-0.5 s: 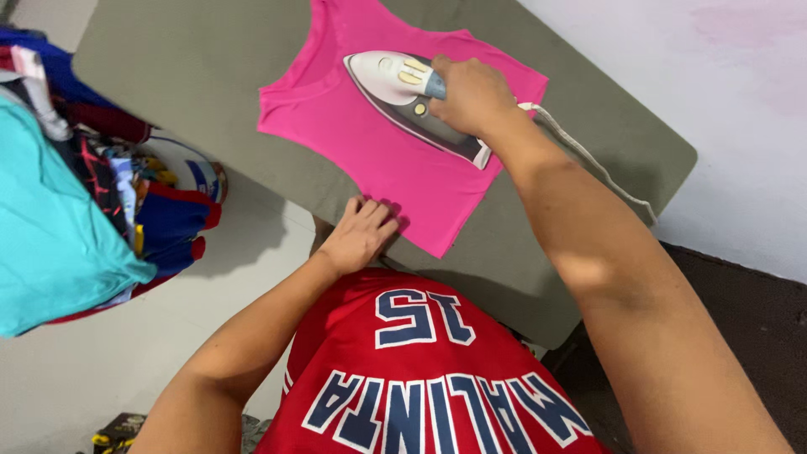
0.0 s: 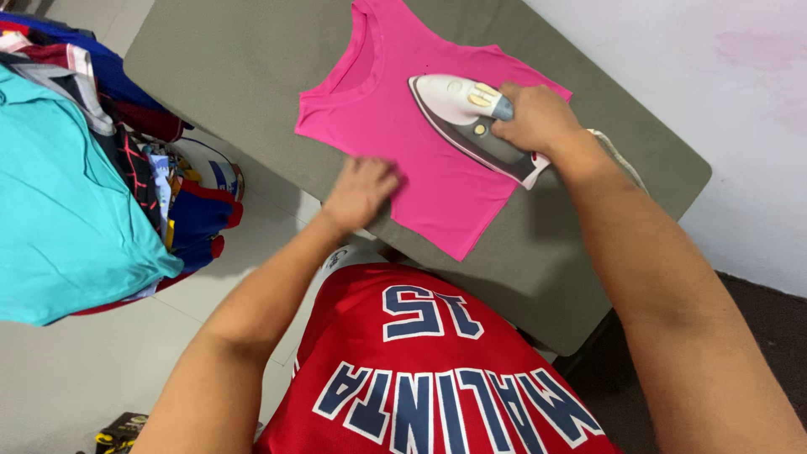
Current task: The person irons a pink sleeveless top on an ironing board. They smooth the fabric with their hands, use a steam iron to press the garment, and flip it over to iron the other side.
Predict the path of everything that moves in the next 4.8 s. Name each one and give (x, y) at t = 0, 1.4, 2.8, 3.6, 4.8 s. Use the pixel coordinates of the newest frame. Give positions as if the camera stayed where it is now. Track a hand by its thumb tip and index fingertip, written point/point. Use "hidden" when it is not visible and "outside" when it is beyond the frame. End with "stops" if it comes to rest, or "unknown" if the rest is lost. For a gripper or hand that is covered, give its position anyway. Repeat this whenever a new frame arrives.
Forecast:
white and grey steam iron: (474, 124) (456, 166) (577, 260) (627, 219) (627, 208)
pink sleeveless top: (416, 126) (416, 126) (416, 126) (416, 126) (447, 163)
left hand: (382, 194)/(398, 178) (411, 243)/(435, 232) (341, 150)/(329, 113) (342, 152)/(329, 115) (339, 141)/(332, 132)
right hand: (497, 128)/(502, 103) (477, 173)/(484, 154) (580, 286)/(596, 271) (578, 247)/(616, 241) (410, 40)/(389, 2)

